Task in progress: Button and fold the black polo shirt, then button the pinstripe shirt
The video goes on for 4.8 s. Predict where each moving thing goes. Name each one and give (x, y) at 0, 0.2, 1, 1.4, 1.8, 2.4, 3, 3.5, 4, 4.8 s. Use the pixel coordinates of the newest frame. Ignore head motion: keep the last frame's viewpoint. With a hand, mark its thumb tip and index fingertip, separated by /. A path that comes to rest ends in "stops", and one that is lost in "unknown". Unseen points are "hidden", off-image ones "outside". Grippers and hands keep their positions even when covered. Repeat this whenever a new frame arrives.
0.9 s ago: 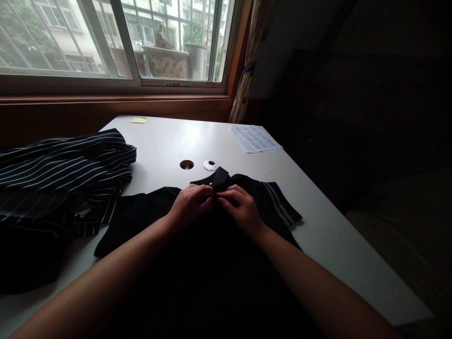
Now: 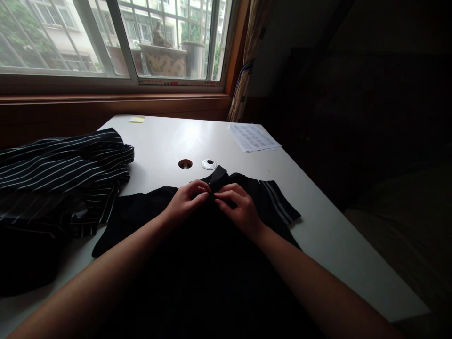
black polo shirt: (214, 261) (214, 261) (214, 261) (214, 261) (214, 261) (214, 260) (214, 261) (214, 261) (212, 260) (209, 252)
left hand: (209, 195)/(210, 192) (211, 196)/(210, 191) (210, 194)/(211, 185) (211, 194)/(211, 185) (212, 196)/(211, 186) (209, 193)/(211, 186) (210, 192)/(204, 189) (212, 198)/(210, 186) (201, 184)/(198, 179) (171, 177)/(165, 165)
right hand: (219, 201)/(215, 196) (219, 202)/(214, 196) (219, 201)/(216, 191) (219, 201)/(216, 193) (219, 202)/(218, 195) (220, 201)/(219, 195) (219, 202)/(217, 197) (220, 201)/(217, 197) (221, 201)/(217, 198) (244, 190)/(242, 182)

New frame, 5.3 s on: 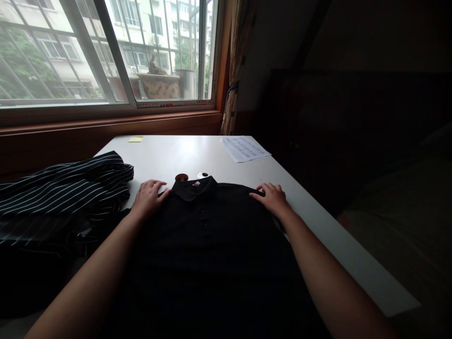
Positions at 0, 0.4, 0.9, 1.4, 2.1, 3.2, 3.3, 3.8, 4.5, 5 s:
black polo shirt: (208, 261) (213, 261) (218, 261) (215, 256) (216, 259) (222, 268) stops
left hand: (169, 191)/(166, 185) (175, 194)/(176, 182) (194, 214)/(191, 198) (185, 200)/(185, 188) (185, 200)/(185, 188) (264, 242)/(267, 220) (269, 236)/(269, 217) (248, 213)/(248, 211) (244, 215)/(244, 205) (243, 214)/(246, 207)
right hand: (251, 194)/(257, 192) (274, 198)/(283, 203) (262, 193)/(259, 190) (231, 200)/(228, 188) (289, 206)/(292, 200) (288, 186)/(283, 168) (285, 187)/(278, 168) (286, 208)/(279, 197) (282, 245)/(276, 223) (282, 248)/(273, 230)

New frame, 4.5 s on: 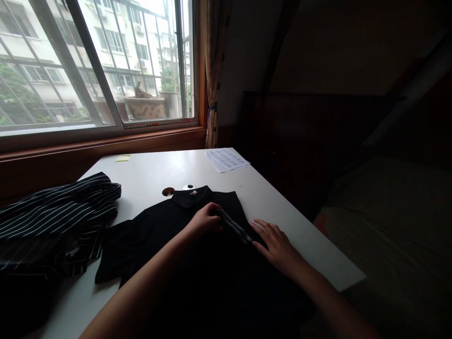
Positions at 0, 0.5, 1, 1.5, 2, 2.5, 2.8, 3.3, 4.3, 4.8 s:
left hand: (222, 219)/(223, 211) (221, 219)/(224, 212) (237, 212)/(237, 199) (222, 205)/(225, 190) (234, 214)/(233, 201) (217, 221)/(219, 201) (212, 223)/(219, 209) (243, 222)/(243, 208) (234, 207)/(237, 194) (234, 256)/(244, 238)
right hand: (256, 242)/(250, 223) (257, 245)/(248, 230) (260, 254)/(249, 237) (262, 253)/(251, 237) (263, 254)/(251, 237) (262, 254)/(251, 237) (262, 254)/(251, 237) (263, 253)/(251, 237) (268, 250)/(259, 247) (268, 248)/(264, 244)

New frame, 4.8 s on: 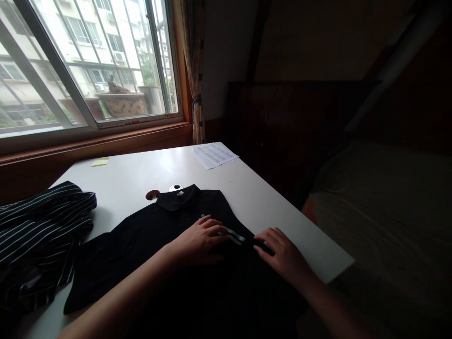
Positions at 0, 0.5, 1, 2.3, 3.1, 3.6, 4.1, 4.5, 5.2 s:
left hand: (224, 259)/(235, 238) (225, 245)/(227, 244) (224, 255)/(232, 235) (222, 257)/(230, 247) (223, 259)/(233, 240) (163, 243)/(172, 229) (98, 251)/(99, 241) (90, 230)/(91, 217) (154, 229)/(158, 213)
right hand: (260, 245)/(256, 242) (252, 238)/(246, 235) (260, 232)/(255, 232) (223, 221)/(220, 205) (217, 207)/(217, 193) (220, 202)/(218, 190) (221, 202)/(219, 190) (212, 207)/(203, 197) (129, 301)/(124, 285)

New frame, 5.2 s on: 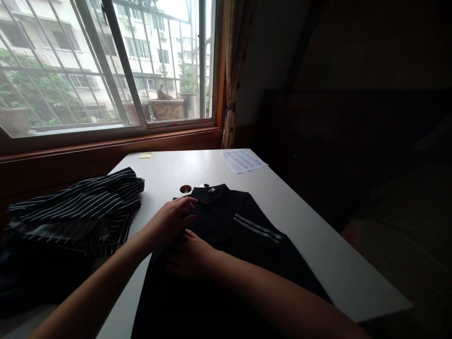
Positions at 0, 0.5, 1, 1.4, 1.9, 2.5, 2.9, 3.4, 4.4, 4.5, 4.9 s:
left hand: (195, 215)/(198, 204) (170, 260)/(176, 246) (154, 261)/(164, 249) (149, 265)/(170, 248) (154, 273)/(177, 259) (164, 281)/(182, 265) (154, 263)/(165, 249) (148, 262)/(155, 254) (161, 281)/(177, 269) stops
right hand: (168, 269)/(164, 257) (209, 229)/(213, 235) (199, 230)/(199, 222) (200, 230)/(199, 221) (184, 204)/(182, 196) (174, 201)/(172, 198) (174, 202)/(173, 199) (177, 202)/(176, 199) (173, 222)/(171, 208) (172, 222)/(171, 208) (173, 230)/(170, 216)

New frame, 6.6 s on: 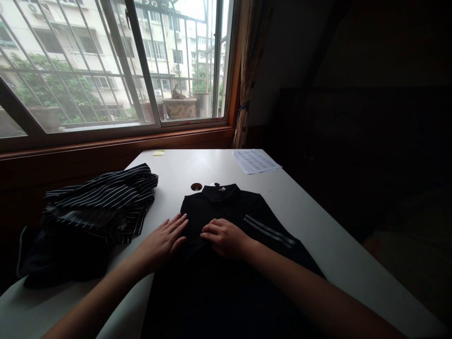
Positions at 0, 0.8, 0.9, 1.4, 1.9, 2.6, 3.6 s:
black polo shirt: (229, 266) (230, 264) (229, 264) (229, 265) (228, 267) (230, 270) (243, 266)
left hand: (185, 239)/(192, 222) (197, 209)/(197, 197) (197, 209)/(197, 197) (197, 209)/(196, 197) (197, 209)/(196, 197) (188, 200)/(187, 192) (152, 230)/(152, 221)
right hand: (212, 243)/(201, 237) (241, 225)/(238, 209) (250, 212)/(254, 201) (250, 209)/(256, 197) (265, 217)/(264, 206) (317, 279)/(323, 289) (274, 211)/(277, 214)

